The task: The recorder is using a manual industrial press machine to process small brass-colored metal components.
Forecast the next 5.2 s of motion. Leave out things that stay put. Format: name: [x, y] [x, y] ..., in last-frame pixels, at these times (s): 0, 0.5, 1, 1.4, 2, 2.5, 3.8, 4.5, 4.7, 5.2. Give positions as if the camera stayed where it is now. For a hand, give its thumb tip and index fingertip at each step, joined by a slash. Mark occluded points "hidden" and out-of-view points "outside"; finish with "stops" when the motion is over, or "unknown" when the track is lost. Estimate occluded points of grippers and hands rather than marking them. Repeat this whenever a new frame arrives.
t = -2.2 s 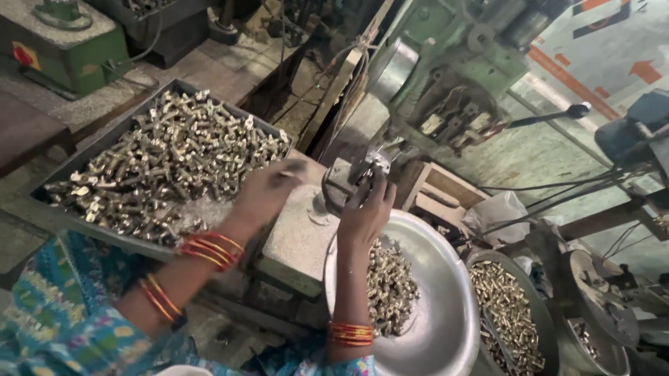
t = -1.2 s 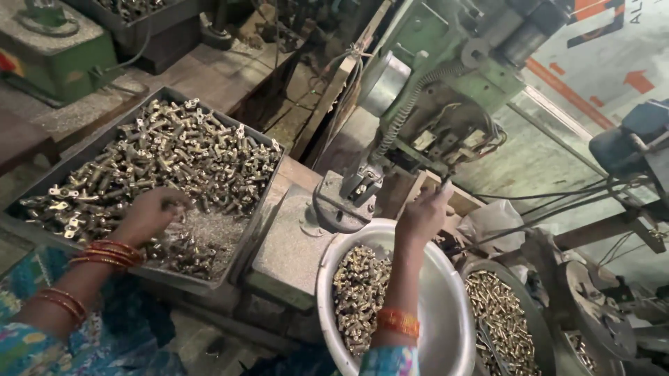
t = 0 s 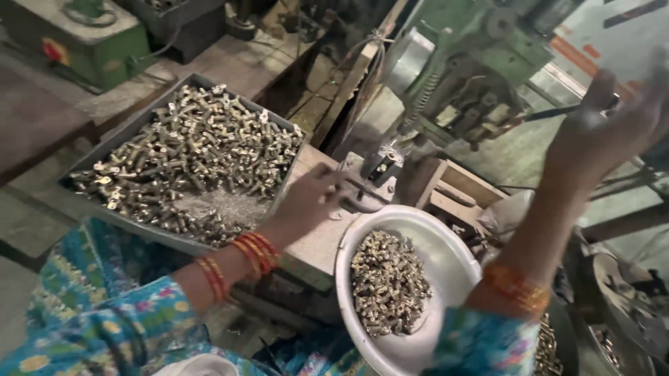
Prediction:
press lever with black ball knob: [559, 112] [465, 162] [554, 100] [554, 100] [553, 123] [457, 156] [556, 111] [462, 165] [495, 151] [495, 151]
small brass T-shaped part: hidden hidden [248, 165] [378, 157] [386, 153] [386, 153] hidden hidden hidden hidden
small brass T-shaped part: hidden hidden hidden hidden hidden [208, 211] [387, 153] [387, 153] [387, 153] hidden
small brass T-shaped part: hidden hidden hidden hidden hidden hidden hidden [214, 200] [218, 185] [379, 152]
left hand: [341, 191]/[345, 173] [207, 212]/[197, 207] [248, 171]/[250, 160] [364, 179]/[377, 168] [261, 176]/[264, 164] [207, 213]/[208, 208] [276, 166]/[281, 160] [214, 204]/[215, 200] [214, 184]/[222, 176] [369, 174]/[371, 161]
right hand: [602, 88]/[655, 66] [453, 176]/[455, 175] [389, 185]/[414, 164] [408, 213]/[434, 196] [587, 101]/[585, 106] [443, 162]/[463, 156] [600, 74]/[607, 70] [446, 175]/[461, 170] [427, 196]/[446, 183] [400, 193]/[420, 177]

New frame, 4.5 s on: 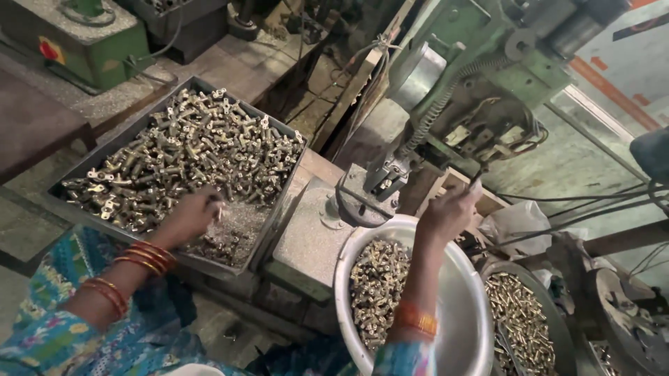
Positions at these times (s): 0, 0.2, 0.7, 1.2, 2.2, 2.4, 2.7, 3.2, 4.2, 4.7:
press lever with black ball knob: [476, 181] [511, 168] [511, 168] [580, 127] [580, 134] stops
small brass T-shaped part: [217, 207] [221, 192] [390, 168] [395, 169] [395, 169] [394, 179] hidden hidden hidden hidden
left hand: [217, 211]/[219, 206] [217, 191]/[226, 183] [378, 191]/[380, 177] [360, 202]/[370, 188] [201, 225]/[201, 212] [201, 225]/[199, 214] [202, 228]/[199, 218] [206, 159]/[195, 126] [211, 182]/[214, 167] [225, 144]/[220, 114]
right hand: [458, 190]/[474, 185] [438, 213]/[458, 199] [410, 210]/[431, 194] [632, 91]/[668, 75] [398, 199]/[416, 179] [388, 189]/[404, 172] [359, 246]/[374, 231] [212, 243]/[219, 241] [216, 243]/[216, 236] [218, 249]/[220, 243]

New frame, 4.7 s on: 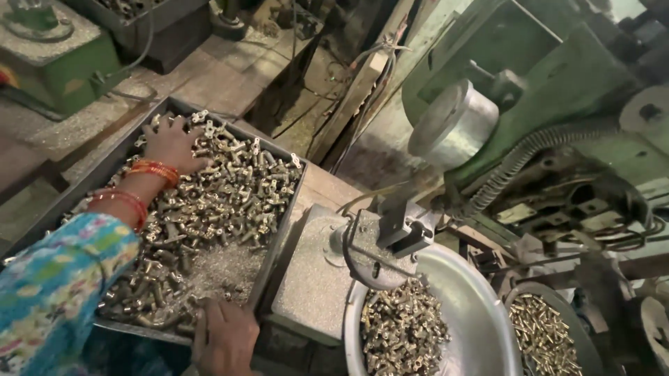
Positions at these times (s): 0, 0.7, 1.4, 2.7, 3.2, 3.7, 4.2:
left hand: [208, 168]/[199, 132] [211, 178]/[208, 150] [205, 192]/[210, 166] [261, 213]/[266, 200] [283, 182]/[284, 164] [270, 189]/[272, 179] [258, 210]/[255, 203]

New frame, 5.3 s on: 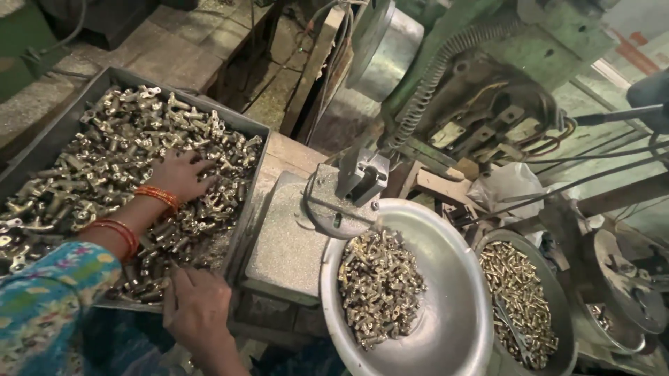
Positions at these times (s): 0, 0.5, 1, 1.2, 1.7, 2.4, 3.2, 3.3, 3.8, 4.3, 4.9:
left hand: [215, 180]/[211, 162] [195, 188]/[191, 168] [170, 221]/[171, 198] [173, 158]/[169, 142] [246, 289]/[227, 259] [216, 287]/[215, 271] [181, 268]/[192, 257] [149, 183]/[162, 175] [171, 150]/[162, 127] [172, 190]/[172, 168] [188, 228]/[185, 200]

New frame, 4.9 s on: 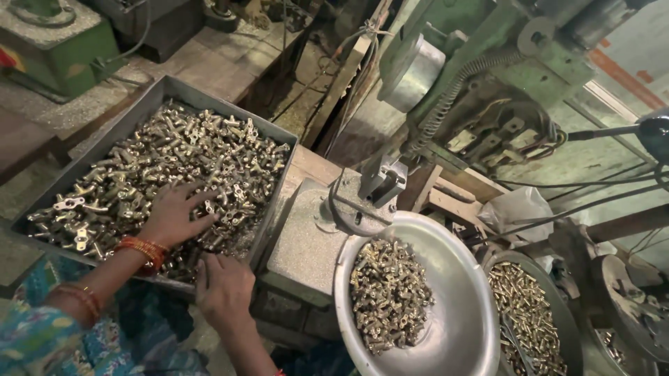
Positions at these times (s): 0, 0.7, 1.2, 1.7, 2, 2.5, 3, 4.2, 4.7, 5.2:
press lever with black ball knob: [612, 132] [612, 132] [612, 132] [612, 132] [612, 132] [612, 132] [612, 132] [612, 132] [612, 132] [556, 145]
small brass T-shaped part: hidden hidden hidden hidden hidden [252, 216] [290, 244] [386, 176] [387, 169] [387, 169]
small brass T-shaped part: hidden hidden hidden hidden hidden hidden [185, 223] [181, 217] [179, 208] [193, 203]
left hand: [216, 218]/[216, 194] [218, 234]/[221, 196] [217, 239]/[223, 210] [224, 227]/[222, 207] [231, 237]/[230, 208] [239, 243]/[242, 202] [182, 201]/[193, 198] [175, 200]/[184, 195] [184, 201]/[189, 198] [197, 207]/[194, 194]
right hand: [200, 264]/[204, 262] [201, 265]/[205, 267] [202, 265]/[205, 266] [203, 269]/[209, 269] [232, 240]/[240, 227] [246, 220]/[250, 208] [286, 244]/[297, 223] [393, 186]/[383, 191] [444, 184]/[451, 181] [592, 123]/[576, 128]

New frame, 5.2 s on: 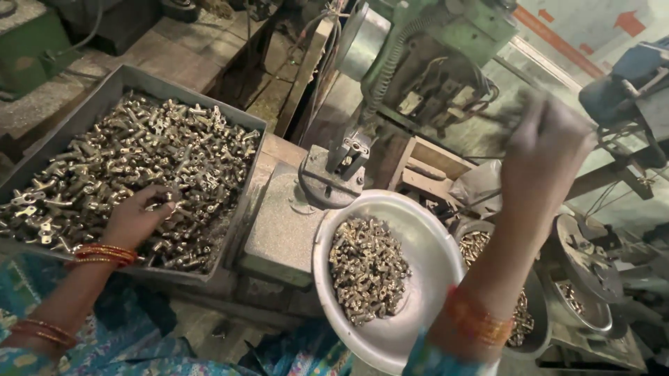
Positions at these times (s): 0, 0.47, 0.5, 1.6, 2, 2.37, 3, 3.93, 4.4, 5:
press lever with black ball knob: [504, 118] [437, 147] [436, 147] [540, 91] [540, 91] [520, 104] [429, 154] [550, 83] [444, 159] [530, 81]
small brass T-shaped part: [167, 201] [173, 190] [172, 190] [353, 152] [353, 152] [353, 152] [353, 152] hidden hidden hidden
small brass T-shaped part: hidden hidden hidden hidden hidden hidden [192, 174] [360, 147] [360, 147] [352, 153]
left hand: [172, 205]/[168, 193] [176, 200]/[174, 183] [176, 200]/[174, 184] [286, 207]/[296, 198] [184, 176]/[183, 167] [182, 196]/[189, 184] [200, 177]/[201, 172] [339, 174]/[350, 154] [218, 203]/[224, 189] [228, 198]/[227, 179]
right hand: [531, 95]/[519, 101] [422, 154]/[433, 148] [421, 154]/[434, 148] [323, 196]/[330, 191] [402, 167]/[418, 148] [558, 84]/[546, 81] [419, 158]/[430, 154] [568, 65]/[632, 41] [433, 172]/[427, 178] [359, 176]/[374, 159]

